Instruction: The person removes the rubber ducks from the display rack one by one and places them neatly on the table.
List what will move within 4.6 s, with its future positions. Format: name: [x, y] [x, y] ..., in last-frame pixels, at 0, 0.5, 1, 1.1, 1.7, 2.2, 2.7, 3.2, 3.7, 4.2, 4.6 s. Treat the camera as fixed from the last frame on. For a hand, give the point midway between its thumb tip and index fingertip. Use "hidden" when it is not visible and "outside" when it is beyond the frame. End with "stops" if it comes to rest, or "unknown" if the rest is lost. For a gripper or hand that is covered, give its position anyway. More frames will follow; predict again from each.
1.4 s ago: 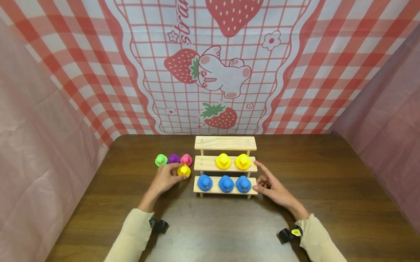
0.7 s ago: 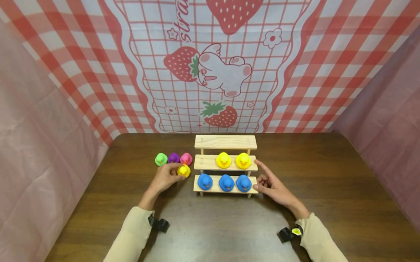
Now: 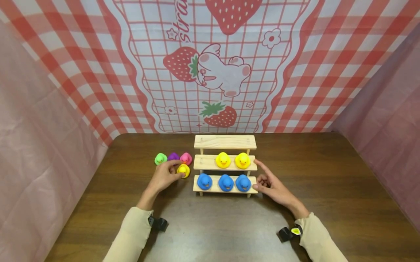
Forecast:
left hand: [188, 168] [188, 165] [194, 162] [195, 161] [207, 158] [217, 157] [224, 158] stops

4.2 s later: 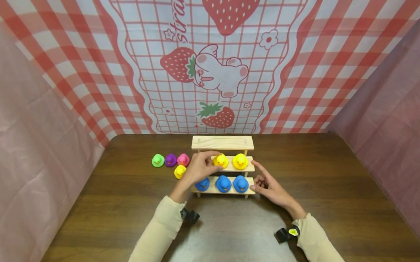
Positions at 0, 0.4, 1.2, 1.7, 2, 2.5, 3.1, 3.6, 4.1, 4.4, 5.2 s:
yellow rubber duck: [220, 161] [220, 161] [210, 160] [200, 159] [192, 159] [181, 160] [170, 164] [167, 167] [167, 170] stops
left hand: [226, 160] [225, 160] [215, 159] [205, 159] [197, 159] [185, 160] [175, 164] [173, 166] [172, 169] stops

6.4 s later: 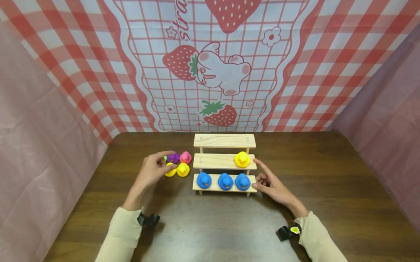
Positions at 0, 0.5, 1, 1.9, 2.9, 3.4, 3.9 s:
left hand: [180, 160] [195, 155] [211, 155] [236, 156] [247, 158] stops

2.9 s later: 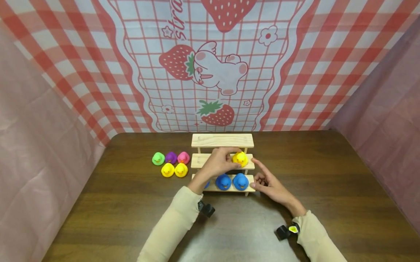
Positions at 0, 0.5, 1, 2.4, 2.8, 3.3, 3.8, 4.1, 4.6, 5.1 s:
yellow rubber duck: [240, 159] [240, 160] [239, 159] [220, 156] [211, 157] [197, 157] [180, 157] [170, 158] [158, 161] [154, 166]
left hand: [245, 158] [245, 159] [245, 158] [226, 155] [216, 155] [201, 156] [185, 157] [175, 157] [163, 160] [159, 164]

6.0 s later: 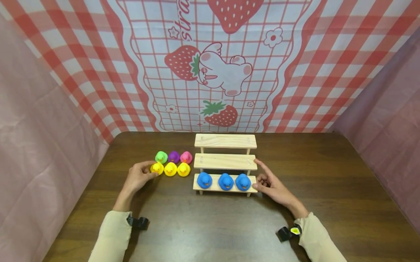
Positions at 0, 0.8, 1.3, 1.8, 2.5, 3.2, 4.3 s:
left hand: [161, 167] [161, 168] [161, 166] [166, 162] [188, 168] [208, 178] [211, 180]

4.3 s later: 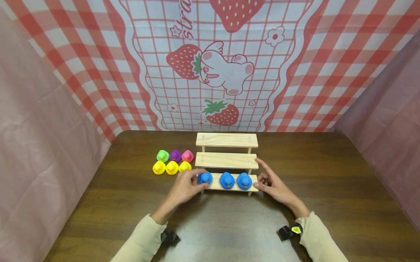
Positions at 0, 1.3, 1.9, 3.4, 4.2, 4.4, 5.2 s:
blue rubber duck: [205, 179] [184, 176] [183, 180] [184, 183] stops
left hand: [212, 179] [191, 176] [191, 180] [187, 181] [190, 174] [199, 174] [224, 176]

